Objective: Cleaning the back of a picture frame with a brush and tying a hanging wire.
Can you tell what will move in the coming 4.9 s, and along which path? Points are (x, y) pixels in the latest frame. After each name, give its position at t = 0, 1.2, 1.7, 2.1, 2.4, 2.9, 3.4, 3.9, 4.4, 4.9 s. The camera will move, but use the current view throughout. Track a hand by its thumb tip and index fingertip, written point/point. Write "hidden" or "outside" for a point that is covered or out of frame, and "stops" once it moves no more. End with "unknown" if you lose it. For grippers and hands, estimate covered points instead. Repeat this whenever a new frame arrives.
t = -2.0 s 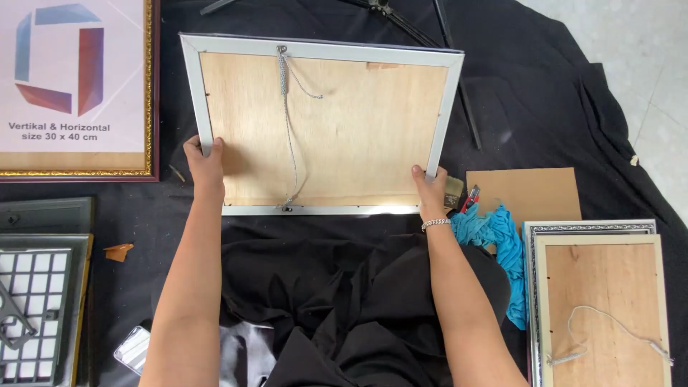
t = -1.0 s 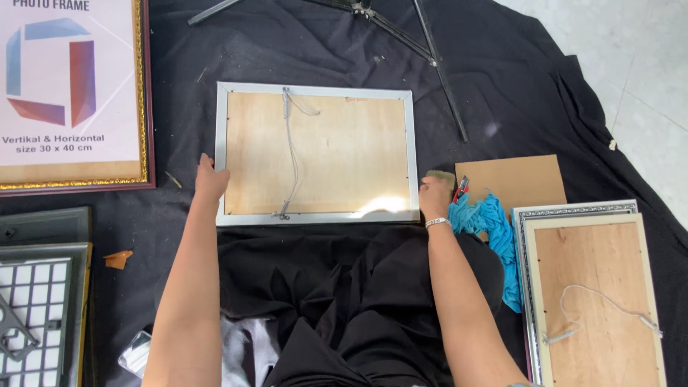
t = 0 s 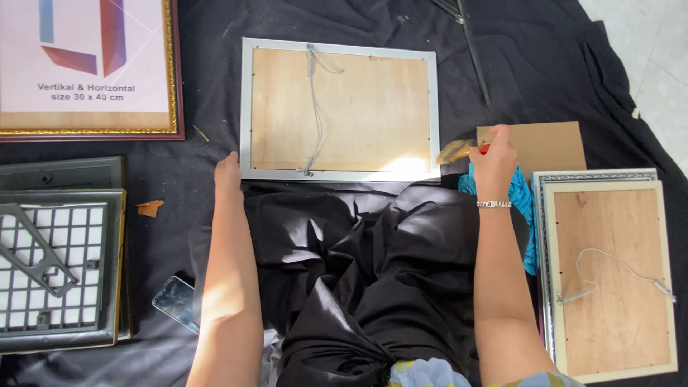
paintbrush with red-tipped handle: (462, 151) (290, 142) (435, 143) (355, 113) (227, 116) (494, 97) (249, 83) (407, 68) (487, 55) (451, 66)
left hand: (232, 149)/(228, 157) (201, 154)/(221, 153) (204, 150)/(226, 151) (205, 150)/(229, 150) (196, 155)/(222, 152) (202, 152)/(228, 151) (208, 154)/(235, 152) stops
right hand: (476, 151)/(493, 131) (296, 135)/(300, 139) (450, 131)/(452, 130) (350, 122)/(353, 118) (234, 107)/(236, 111) (493, 95)/(498, 97) (251, 77)/(253, 78) (418, 53)/(423, 51) (485, 55)/(488, 57) (459, 74)/(455, 68)

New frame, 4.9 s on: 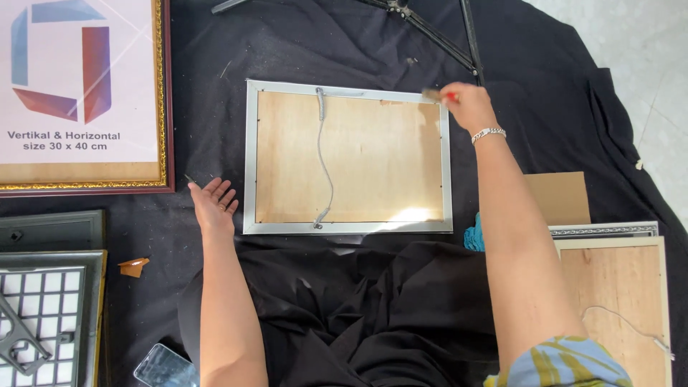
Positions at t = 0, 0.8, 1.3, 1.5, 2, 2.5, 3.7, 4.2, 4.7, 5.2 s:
paintbrush with red-tipped handle: (439, 97) (433, 213) (422, 72) (386, 125) (393, 111) (335, 183) (266, 156) (272, 100) (374, 96) (309, 123)
right hand: (446, 102)/(442, 96) (451, 216)/(444, 207) (432, 85)/(431, 74) (400, 122)/(396, 114) (402, 103)/(404, 95) (339, 165)/(334, 159) (270, 136)/(270, 129) (276, 84)/(276, 81) (392, 78)/(399, 82) (325, 110)/(326, 110)

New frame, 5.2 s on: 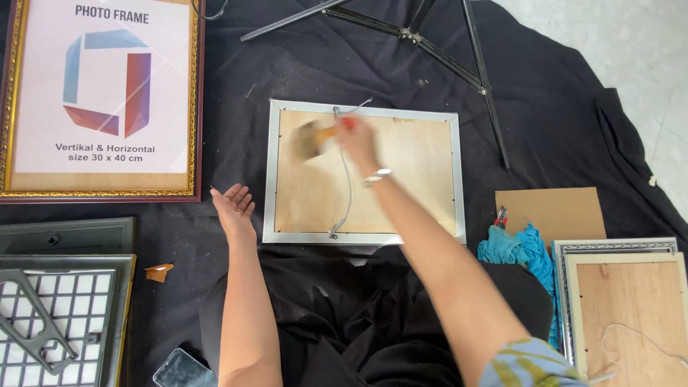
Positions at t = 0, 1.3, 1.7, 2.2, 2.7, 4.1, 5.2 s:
paintbrush with red-tipped handle: (321, 134) (388, 177) (379, 167) (393, 190) (281, 199) (458, 171) (464, 174)
red utility knife: (501, 217) (501, 217) (501, 217) (501, 217) (501, 217) (501, 217) (489, 174)
left hand: (210, 188)/(239, 182) (209, 186)/(237, 181) (211, 186)/(240, 180) (217, 181)/(242, 178) (232, 190)/(213, 188) (327, 210)/(325, 203) (296, 200)/(299, 193)
right hand: (336, 122)/(337, 122) (405, 164)/(407, 166) (394, 160)/(392, 158) (409, 179)/(410, 180) (293, 187)/(297, 186) (441, 205)/(447, 184) (476, 168)/(483, 165)

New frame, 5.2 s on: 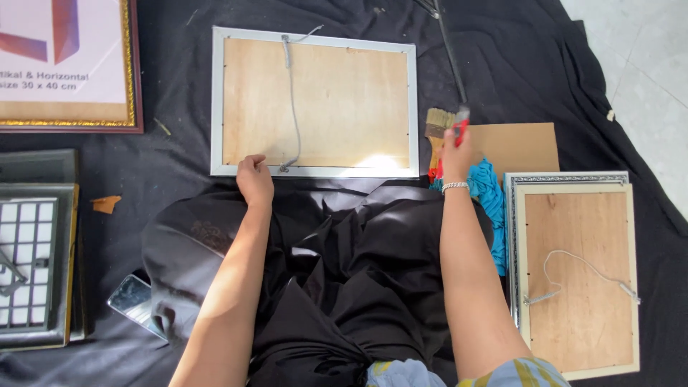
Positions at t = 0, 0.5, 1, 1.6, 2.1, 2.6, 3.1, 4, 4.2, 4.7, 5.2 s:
red utility knife: (457, 135) (376, 151) (378, 148) (387, 156) stops
gray hanging wire: (294, 111) (294, 111) (294, 111) (279, 97) (287, 95) (283, 95) (286, 100) (284, 105) (279, 106) (280, 100) (280, 99)
left hand: (261, 166)/(263, 159) (265, 166)/(267, 159) (271, 165)/(272, 159) (275, 164)/(278, 162) (297, 166)/(282, 163) (296, 161)/(282, 162) (291, 167)/(281, 169) (282, 162)/(276, 161) (280, 166)/(269, 161) (279, 161)/(274, 160) (282, 159)/(279, 161)
right hand: (450, 131)/(458, 129) (373, 148)/(374, 145) (373, 154)/(376, 138) (293, 161)/(279, 148) (303, 162)/(299, 150) (293, 167)/(292, 161) (294, 171)/(292, 164) (292, 172)/(290, 167) (293, 174)/(289, 169) (286, 170)/(287, 166) (288, 166)/(292, 167)

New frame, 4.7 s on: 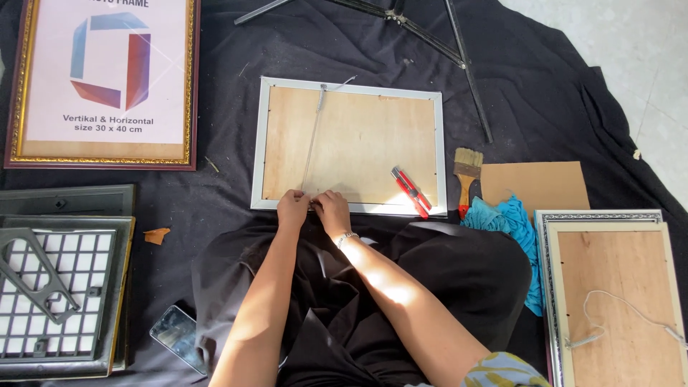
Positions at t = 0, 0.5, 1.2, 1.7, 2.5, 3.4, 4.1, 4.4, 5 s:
right hand: (313, 206)/(314, 202) (315, 202)/(318, 203) (312, 201)/(313, 203) (314, 200)/(316, 197) (313, 202)/(314, 200) (314, 203)/(315, 201) (318, 188)/(311, 188) (317, 200)/(312, 192) (311, 199)/(314, 197)

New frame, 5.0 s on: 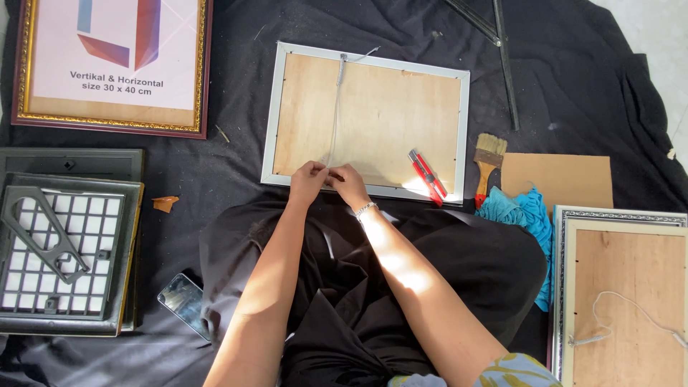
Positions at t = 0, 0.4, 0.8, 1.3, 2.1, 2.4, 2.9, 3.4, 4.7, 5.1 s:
right hand: (324, 176)/(327, 174) (325, 173)/(329, 173) (336, 166)/(333, 160) (329, 174)/(325, 167) (333, 168)/(332, 167) (326, 166)/(328, 163) (337, 170)/(335, 166) (332, 167)/(332, 166) stops

